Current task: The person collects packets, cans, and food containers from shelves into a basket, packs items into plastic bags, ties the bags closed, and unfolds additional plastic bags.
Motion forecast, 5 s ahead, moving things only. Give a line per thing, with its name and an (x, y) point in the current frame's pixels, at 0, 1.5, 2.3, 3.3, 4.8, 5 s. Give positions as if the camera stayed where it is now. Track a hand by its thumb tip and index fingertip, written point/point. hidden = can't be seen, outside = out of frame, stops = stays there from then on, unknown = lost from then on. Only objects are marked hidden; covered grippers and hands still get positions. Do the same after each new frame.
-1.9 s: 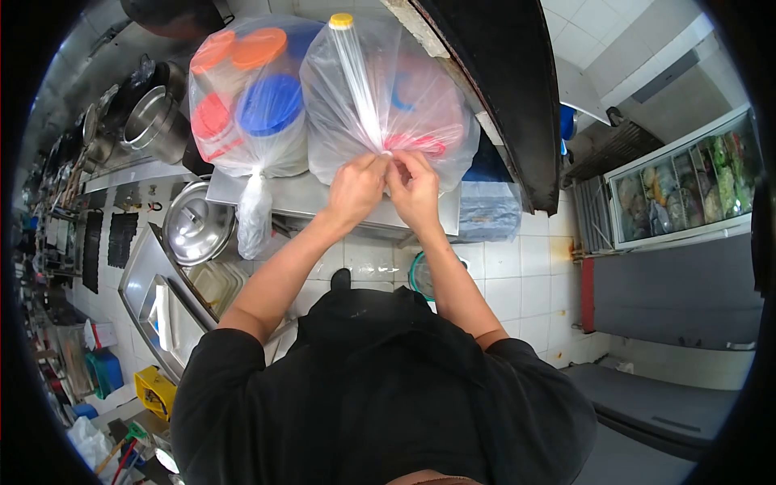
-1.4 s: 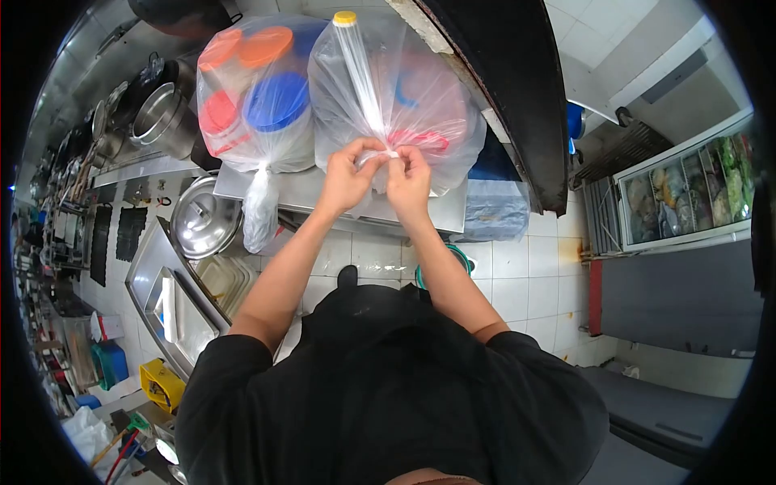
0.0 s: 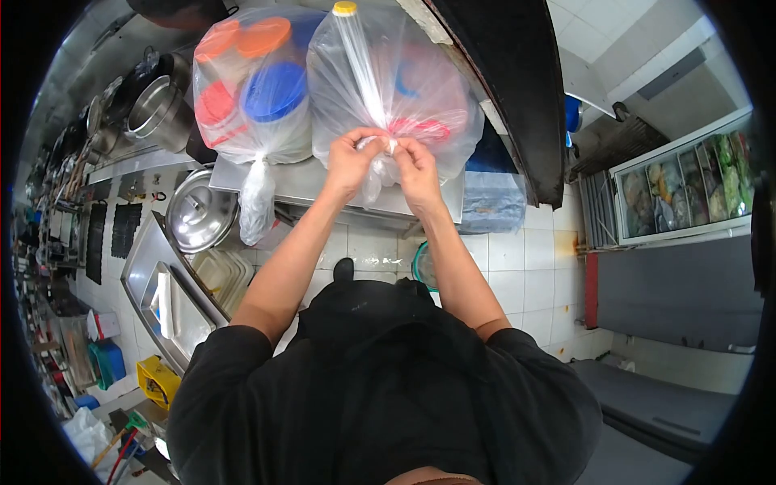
clear bag of red containers and a yellow-capped roll: (395, 97) (394, 96) (391, 95) (395, 21) stops
stainless steel table with shelves: (336, 186) (336, 186) (336, 186) (323, 168) (343, 72) (345, 71)
left hand: (385, 141)/(387, 137) (384, 150)/(386, 138) (384, 153)/(380, 143) (266, 165)/(262, 188) (309, 76)/(302, 87) (311, 72)/(303, 83)
right hand: (396, 148)/(390, 148) (392, 148)/(397, 142) (394, 141)/(392, 136) (439, 190)/(426, 202) (445, 82)/(439, 95) (444, 77)/(438, 89)

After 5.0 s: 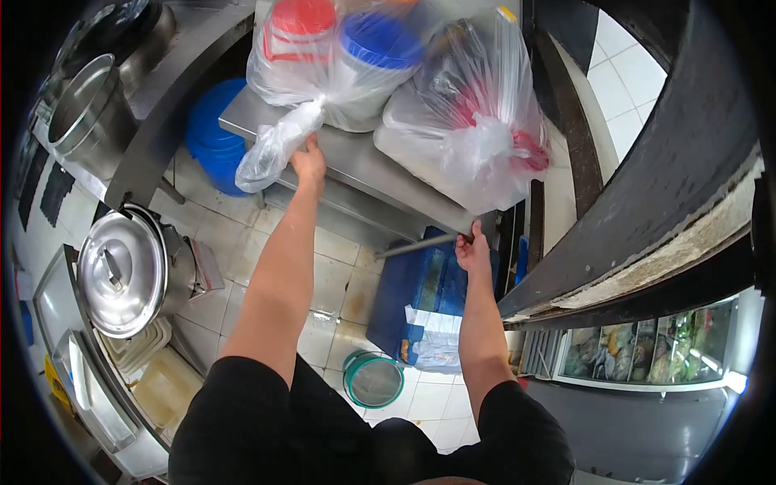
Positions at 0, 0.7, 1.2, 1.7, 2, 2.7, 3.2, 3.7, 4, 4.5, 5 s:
stainless steel table with shelves: (364, 164) (364, 158) (363, 158) (365, 155) (360, 164) (336, 240) (320, 311) (310, 340) (291, 349) stops
left hand: (314, 135)/(295, 140) (314, 134)/(293, 135) (318, 139)/(314, 138) (320, 143)/(320, 142) (312, 145)/(316, 147) (260, 185)/(263, 186) (224, 256)/(230, 250) (229, 315)/(223, 294) (321, 353)/(317, 331) (242, 460)/(235, 443) unknown
right hand: (480, 219)/(465, 230) (480, 214)/(468, 223) (483, 216)/(461, 230) (478, 226)/(466, 220) (471, 237)/(462, 228) (425, 319)/(414, 310) (414, 375)/(399, 364) (396, 426)/(382, 425) (488, 461)/(503, 446) (490, 397)/(502, 382) outside

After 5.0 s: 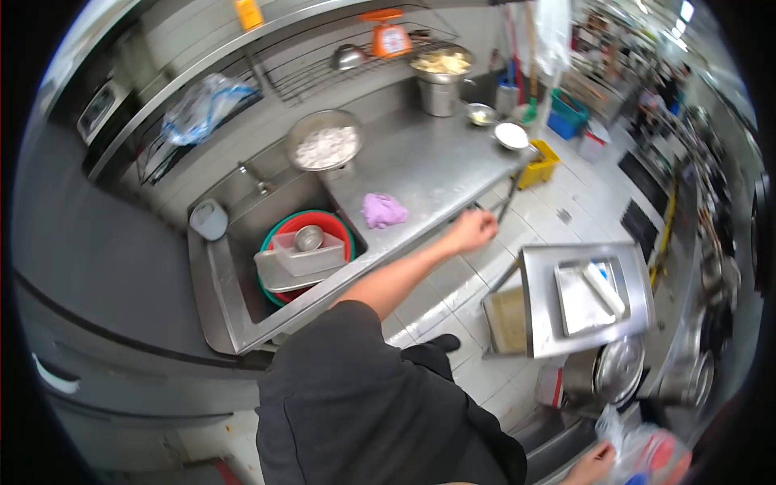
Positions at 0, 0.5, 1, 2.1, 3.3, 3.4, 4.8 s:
roll of clear plastic bags: hidden (151, 149) (141, 150) (327, 326) (227, 272) (222, 265) hidden
long translucent plastic bag: hidden hidden hidden (390, 310) (404, 278) (383, 269) hidden
left hand: (492, 230)/(491, 227) (159, 150)/(155, 151) (157, 176)/(147, 183) (353, 310)/(384, 300) (256, 285)/(284, 265) (252, 278)/(280, 255) unknown
right hand: (608, 443)/(606, 450) (475, 230)/(481, 232) (334, 195)/(338, 194) (391, 278)/(389, 273) (688, 231)/(692, 231) (700, 233)/(701, 239) unknown

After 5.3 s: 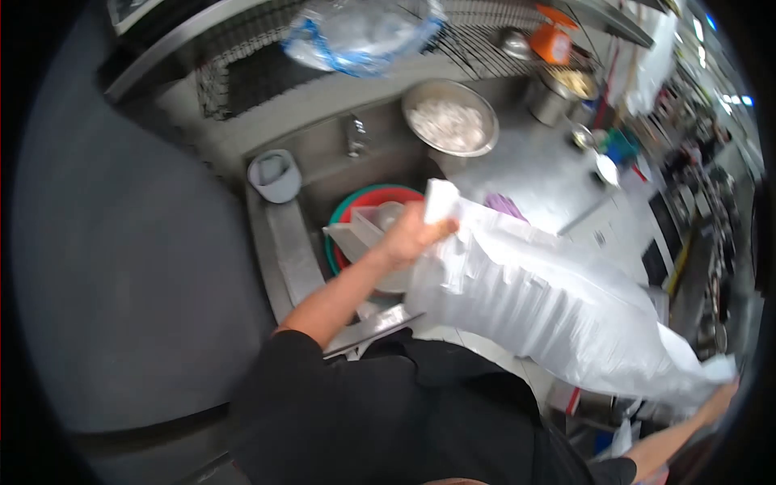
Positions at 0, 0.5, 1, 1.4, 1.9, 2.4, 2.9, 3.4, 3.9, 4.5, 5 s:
roll of clear plastic bags: (430, 246) (464, 248) (480, 285) (482, 297) (243, 77) (528, 226) hidden hidden hidden hidden hidden
long translucent plastic bag: (570, 309) (579, 321) (544, 309) (502, 339) (570, 304) (573, 356) (637, 342) (634, 396) (649, 412) (626, 447) (587, 459)
left hand: (455, 220)/(453, 224) (468, 236)/(484, 220) (477, 266)/(482, 236) (467, 233)/(472, 241) (253, 29)/(253, 42) (555, 375)/(572, 356) (741, 280)/(732, 262) (661, 383)/(668, 372) (625, 437)/(625, 433) (655, 436)/(651, 440) (592, 465)/(599, 463)

